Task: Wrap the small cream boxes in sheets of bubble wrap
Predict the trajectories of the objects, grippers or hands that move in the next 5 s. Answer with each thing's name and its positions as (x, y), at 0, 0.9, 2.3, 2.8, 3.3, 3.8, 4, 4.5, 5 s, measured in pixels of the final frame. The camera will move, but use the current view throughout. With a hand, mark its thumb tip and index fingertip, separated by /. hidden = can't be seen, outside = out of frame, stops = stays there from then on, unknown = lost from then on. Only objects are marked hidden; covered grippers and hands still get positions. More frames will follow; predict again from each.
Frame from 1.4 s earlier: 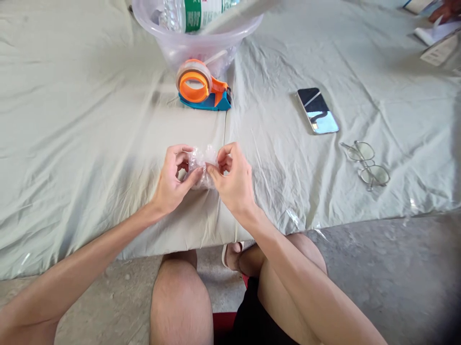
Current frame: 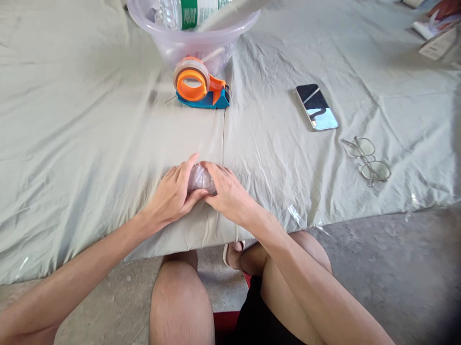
left hand: (207, 189)/(201, 157) (194, 173)/(203, 163) (196, 186)/(209, 180) stops
right hand: (200, 188)/(192, 169) (201, 183)/(185, 172) (234, 241)/(211, 242) (300, 230)/(307, 222) (296, 228)/(299, 221) (301, 229)/(290, 214) (293, 212)/(281, 206) (280, 203)/(289, 209) (280, 201)/(292, 210)

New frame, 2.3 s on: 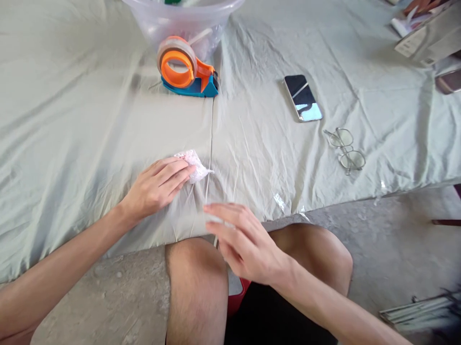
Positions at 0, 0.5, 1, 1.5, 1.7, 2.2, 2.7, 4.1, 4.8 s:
strip of clear tape: (279, 202) (279, 202) (279, 202) (279, 202) (279, 202) (282, 205) (284, 207) (189, 159) (190, 157)
left hand: (184, 176)/(197, 170) (184, 176)/(195, 171) (182, 173)/(198, 168) (182, 174)/(200, 167) (182, 173)/(199, 167) (182, 173)/(199, 168) (180, 176)/(198, 169) (183, 174)/(194, 172) (204, 194)/(194, 172)
right hand: (221, 229)/(198, 230) (284, 216)/(291, 208) (281, 214)/(284, 207) (286, 215)/(275, 201) (278, 199)/(268, 194) (267, 191)/(275, 197) (266, 190)/(278, 198) (185, 153)/(186, 131) (196, 157)/(191, 133)

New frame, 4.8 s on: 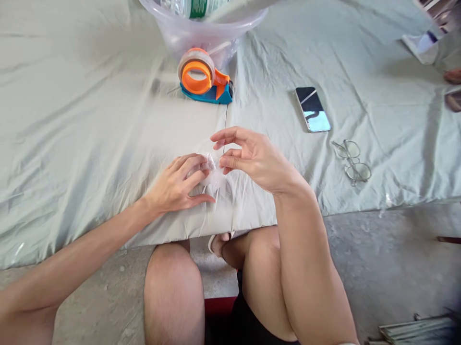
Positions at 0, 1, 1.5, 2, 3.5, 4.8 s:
small cream box in bubble wrap: (210, 173) (201, 168) (206, 172) (206, 170) (202, 168) (198, 166)
strip of clear tape: (213, 163) (203, 158) (203, 161) (203, 160) hidden hidden
left hand: (217, 197)/(209, 176) (210, 174)/(197, 164) (197, 167)/(199, 163) (201, 177)/(200, 173) (205, 169)/(195, 176) (203, 175)/(197, 157)
right hand: (216, 162)/(212, 140) (208, 153)/(203, 135) (206, 156)/(201, 138) (206, 153)/(205, 134) (197, 170)/(185, 138) (204, 169)/(184, 140)

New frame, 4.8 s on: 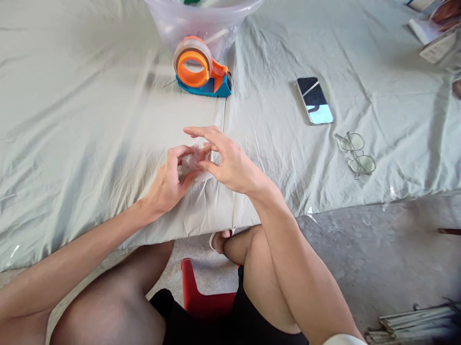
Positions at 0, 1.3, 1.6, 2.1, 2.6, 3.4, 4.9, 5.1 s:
small cream box in bubble wrap: (196, 161) (199, 165) (199, 165) (206, 162) (207, 163) (208, 160) (203, 166) (202, 167)
left hand: (201, 171)/(194, 152) (201, 169)/(202, 164) (199, 171)/(203, 170) (201, 169)/(202, 173) (207, 180)/(210, 173) (203, 174)/(209, 172) (195, 173)/(201, 176) (195, 171)/(201, 161)
right hand: (203, 165)/(180, 134) (198, 155)/(187, 129) (201, 153)/(191, 130) (202, 145)/(199, 129) (205, 143)/(210, 137) (204, 142)/(205, 134) (205, 144)/(199, 151) (205, 144)/(200, 150)

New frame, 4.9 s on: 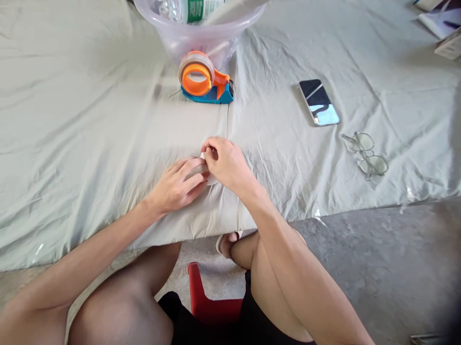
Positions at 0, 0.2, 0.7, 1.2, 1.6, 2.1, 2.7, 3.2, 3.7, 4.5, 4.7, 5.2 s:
left hand: (200, 177)/(205, 180) (199, 175)/(205, 166) (195, 175)/(200, 167) (205, 183)/(207, 146) (201, 182)/(202, 154) (202, 168)/(195, 164) (199, 169)/(202, 160) (197, 168)/(205, 171) (198, 173)/(201, 179) (211, 184)/(199, 175) (207, 179)/(195, 180) (213, 186)/(211, 160)
right hand: (209, 150)/(203, 156) (209, 150)/(204, 156) (218, 129)/(213, 140) (225, 137)/(217, 139) (218, 179)/(206, 151) (215, 176)/(212, 155) (224, 173)/(214, 159) (226, 171)/(214, 161) (225, 173)/(216, 163) (224, 173)/(215, 162) (224, 173)/(215, 163) (227, 177)/(212, 161)

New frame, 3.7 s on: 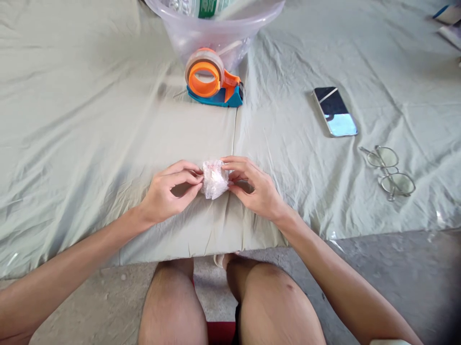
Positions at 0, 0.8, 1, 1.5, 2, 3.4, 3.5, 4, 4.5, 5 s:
small cream box in bubble wrap: (215, 178) (213, 180) (212, 180) (209, 184) (209, 181) (201, 169) (201, 168) (199, 169) (202, 168) (204, 168)
left hand: (199, 182)/(201, 189) (212, 195)/(199, 184) (208, 189)/(194, 190) (214, 198)/(214, 169) (211, 191)/(214, 169) (208, 190)/(206, 148) (206, 187)/(204, 146) (202, 182)/(200, 143) (195, 176)/(202, 147) (193, 171)/(205, 155)
right hand: (229, 183)/(219, 172) (227, 183)/(219, 170) (227, 183)/(218, 172) (231, 188)/(216, 170) (222, 196)/(212, 171) (212, 179)/(201, 183) (209, 179)/(200, 179) (206, 162)/(194, 154) (210, 148)/(207, 161) (236, 223)/(216, 225)

